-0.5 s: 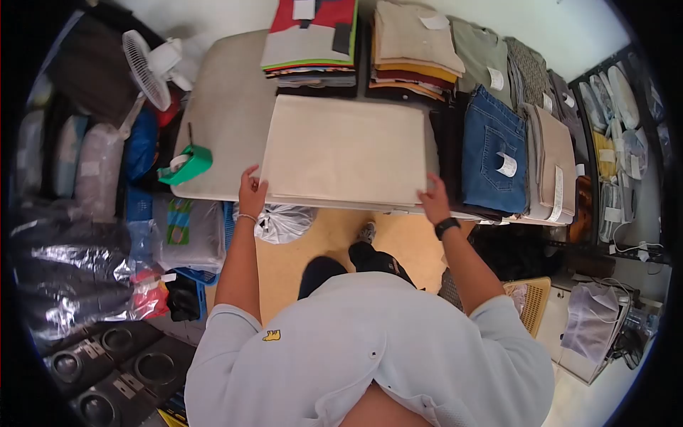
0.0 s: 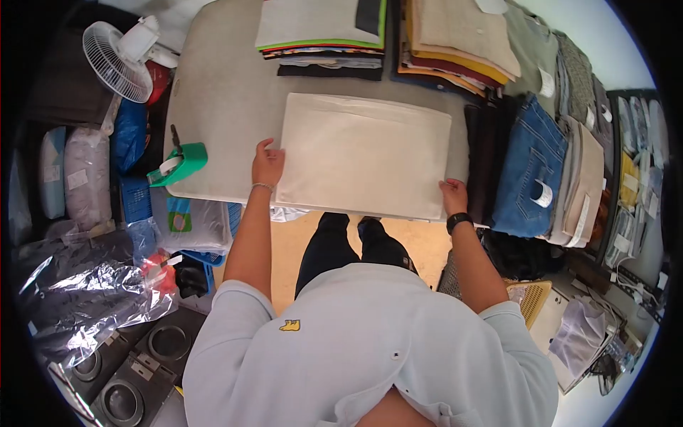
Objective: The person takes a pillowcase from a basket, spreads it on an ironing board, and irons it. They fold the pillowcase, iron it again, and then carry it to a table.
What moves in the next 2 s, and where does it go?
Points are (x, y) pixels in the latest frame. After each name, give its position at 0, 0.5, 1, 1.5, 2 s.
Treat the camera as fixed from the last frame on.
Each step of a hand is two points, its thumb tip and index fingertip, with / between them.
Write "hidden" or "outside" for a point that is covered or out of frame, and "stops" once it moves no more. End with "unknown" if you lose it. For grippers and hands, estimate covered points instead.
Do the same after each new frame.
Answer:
left hand: (282, 150)/(269, 140) (288, 143)/(280, 130) (287, 140)/(277, 124) (291, 135)/(281, 119) (291, 133)/(280, 120)

